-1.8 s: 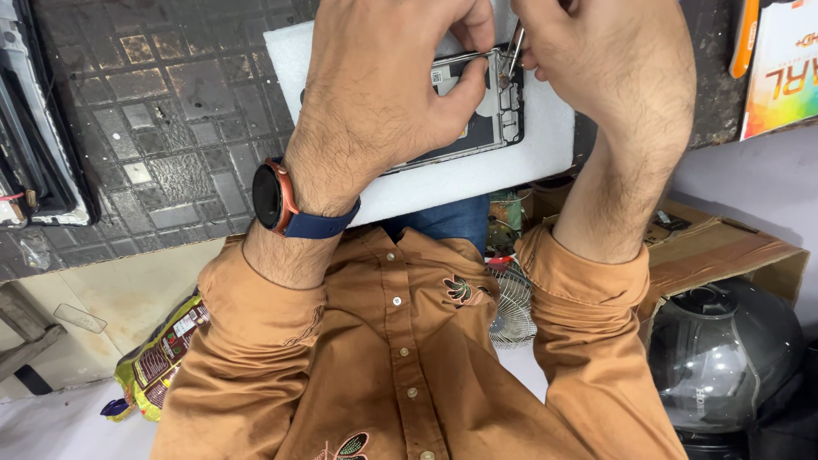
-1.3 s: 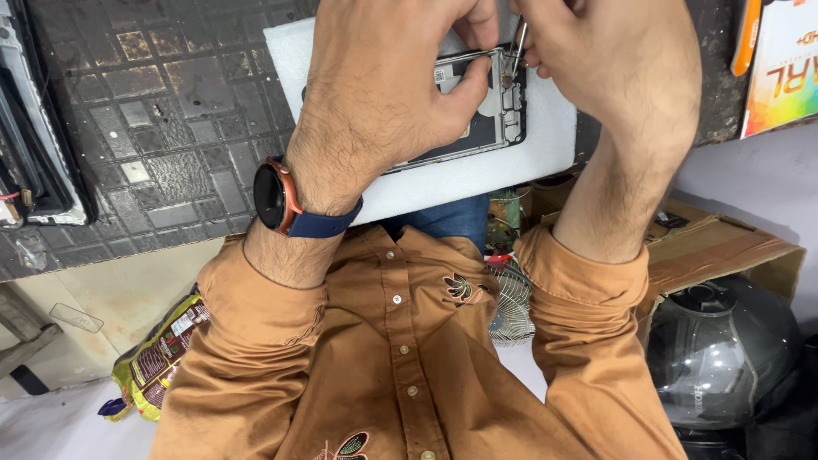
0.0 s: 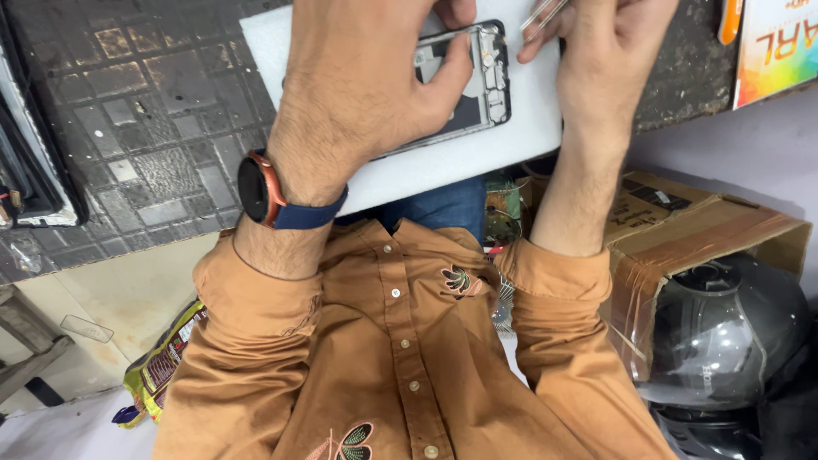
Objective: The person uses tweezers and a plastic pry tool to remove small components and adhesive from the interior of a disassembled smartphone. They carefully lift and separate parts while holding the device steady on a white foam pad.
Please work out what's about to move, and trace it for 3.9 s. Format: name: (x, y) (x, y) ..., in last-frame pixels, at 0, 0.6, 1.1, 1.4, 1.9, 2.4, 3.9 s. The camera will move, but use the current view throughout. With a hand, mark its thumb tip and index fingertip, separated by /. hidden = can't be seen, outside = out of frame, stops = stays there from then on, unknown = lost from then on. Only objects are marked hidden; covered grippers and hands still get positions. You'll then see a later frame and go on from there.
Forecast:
metal tweezers: (547, 13) (546, 18) (598, 23) (603, 12) outside (651, 36) (532, 45)
small round phone component: (488, 59) (491, 64) (496, 76) (490, 71) stops
left hand: (450, 42)/(448, 23) (445, 139)/(436, 34) (447, 143)/(430, 30) (441, 149)/(424, 29) (449, 146)/(434, 21) (455, 148)/(434, 19) (452, 148)/(444, 24)
right hand: outside outside/(568, 3) (668, 9)/outside (664, 3)/outside outside (599, 21)/(591, 44) outside/(536, 13)

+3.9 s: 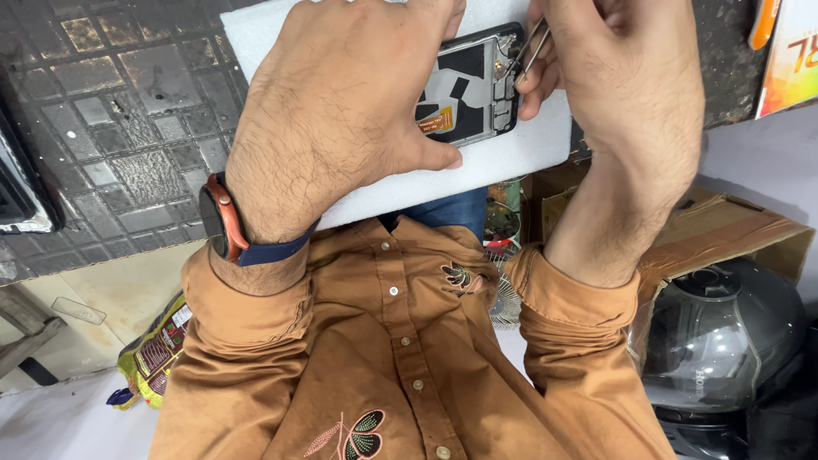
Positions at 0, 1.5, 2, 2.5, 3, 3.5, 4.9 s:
disassembled smartphone frame: (437, 92) (420, 124) stops
metal tweezers: (539, 41) (642, 112) (595, 130) (553, 114) (529, 113) (530, 115) (564, 112)
small round phone component: (500, 68) (488, 131) (483, 130) (487, 129) stops
left hand: (450, 150)/(444, 19) (423, 174)/(440, 74) (424, 177)/(437, 74) (426, 178)/(441, 76) (427, 175)/(449, 73) (423, 172)/(446, 77) (424, 167)/(447, 77)
right hand: outside/(544, 7) (708, 200)/(658, 61) (555, 132)/(570, 123) (564, 137)/(551, 126) (565, 127)/(546, 118) (545, 117)/(533, 105) (540, 121)/(540, 122)

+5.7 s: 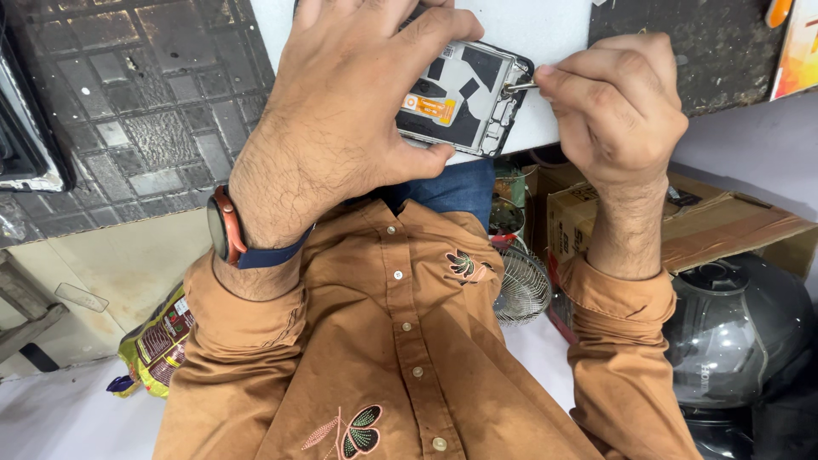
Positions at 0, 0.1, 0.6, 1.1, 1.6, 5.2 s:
disassembled smartphone frame: (428, 84) (429, 85) (431, 81) (427, 82) (433, 81) (422, 67)
metal tweezers: (534, 84) (535, 84) (540, 78) (558, 69) (571, 55) (594, 33)
small round phone component: (507, 91) (508, 89) (510, 83) (533, 71) (543, 55) hidden
left hand: (434, 140)/(461, 36) (436, 140)/(463, 37) (438, 138)/(467, 31) (442, 143)/(466, 28) (470, 145)/outside outside
right hand: (550, 76)/(548, 78) (554, 78)/(549, 74) (558, 68)/(557, 63) (568, 57)/(577, 57) (574, 42)/(587, 43) (586, 22)/(604, 21)

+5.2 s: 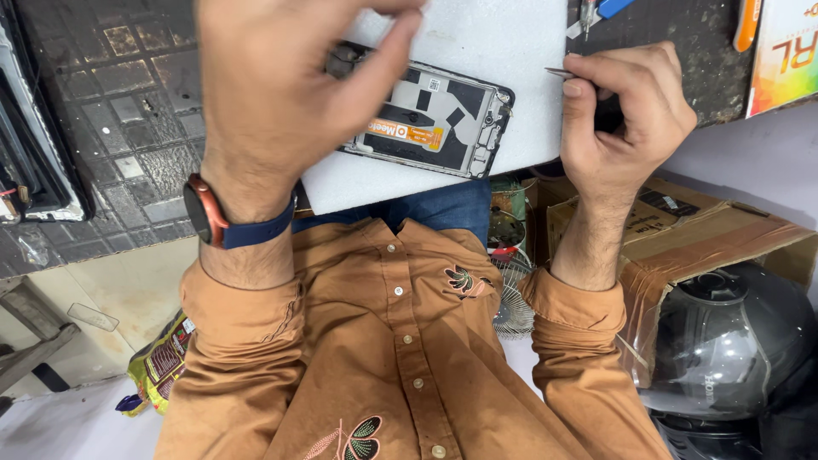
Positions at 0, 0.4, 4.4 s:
metal tweezers: (569, 74) (569, 71) (537, 83)
left hand: (375, 32)/(376, 22) (404, 55)/(410, 46) unknown
right hand: (561, 65)/(577, 63) (567, 65)/(578, 60) (523, 83)/(533, 89)

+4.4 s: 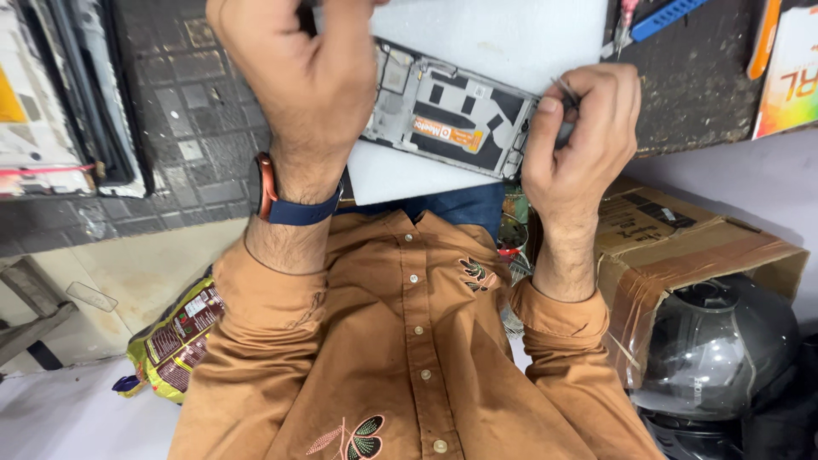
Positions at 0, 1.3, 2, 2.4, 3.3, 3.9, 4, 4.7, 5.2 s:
disassembled smartphone frame: (447, 118) (458, 95) (448, 106) (462, 80) (454, 83) (444, 85) (439, 86) (438, 82) (439, 79)
metal tweezers: (566, 93) (552, 79) (547, 79) (609, 92) (557, 113) (505, 83) (494, 77) (479, 83) (471, 97)
right hand: (554, 93)/(562, 99) (550, 87)/(551, 65) (555, 86)/(553, 58) (605, 90)/(611, 74) (537, 176)/(538, 136) (464, 94)/(486, 68) (452, 92)/(480, 65) (440, 94)/(463, 71) (432, 103)/(451, 80)

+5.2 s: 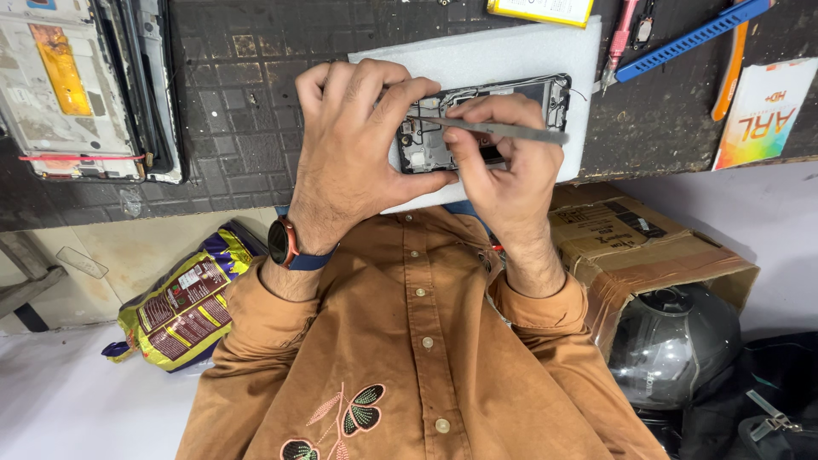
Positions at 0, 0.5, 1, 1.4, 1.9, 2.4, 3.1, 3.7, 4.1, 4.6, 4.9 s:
disassembled smartphone frame: (468, 118) (468, 124) (468, 126) (481, 121) (484, 125) (483, 124) (485, 116) (486, 119) (484, 120) (481, 116) (476, 115)
metal tweezers: (488, 128) (495, 101) (491, 102) (534, 136) (573, 166) (526, 153) (485, 139) (486, 144) (481, 152) (450, 138) (430, 132)
left hand: (455, 179)/(428, 90) (456, 182)/(429, 89) (458, 183)/(429, 89) (453, 184)/(430, 87) (453, 185)/(428, 89) (450, 184)/(429, 88) (446, 178)/(429, 90) (444, 170)/(427, 101) stops
right hand: (453, 129)/(473, 112) (455, 114)/(467, 97) (461, 114)/(473, 98) (503, 140)/(512, 130) (620, 229)/(584, 171) (519, 161)/(528, 148) (450, 133)/(447, 122) (447, 135)/(443, 123) (447, 146)/(441, 129) (435, 137)/(440, 132) (444, 134)/(441, 127)

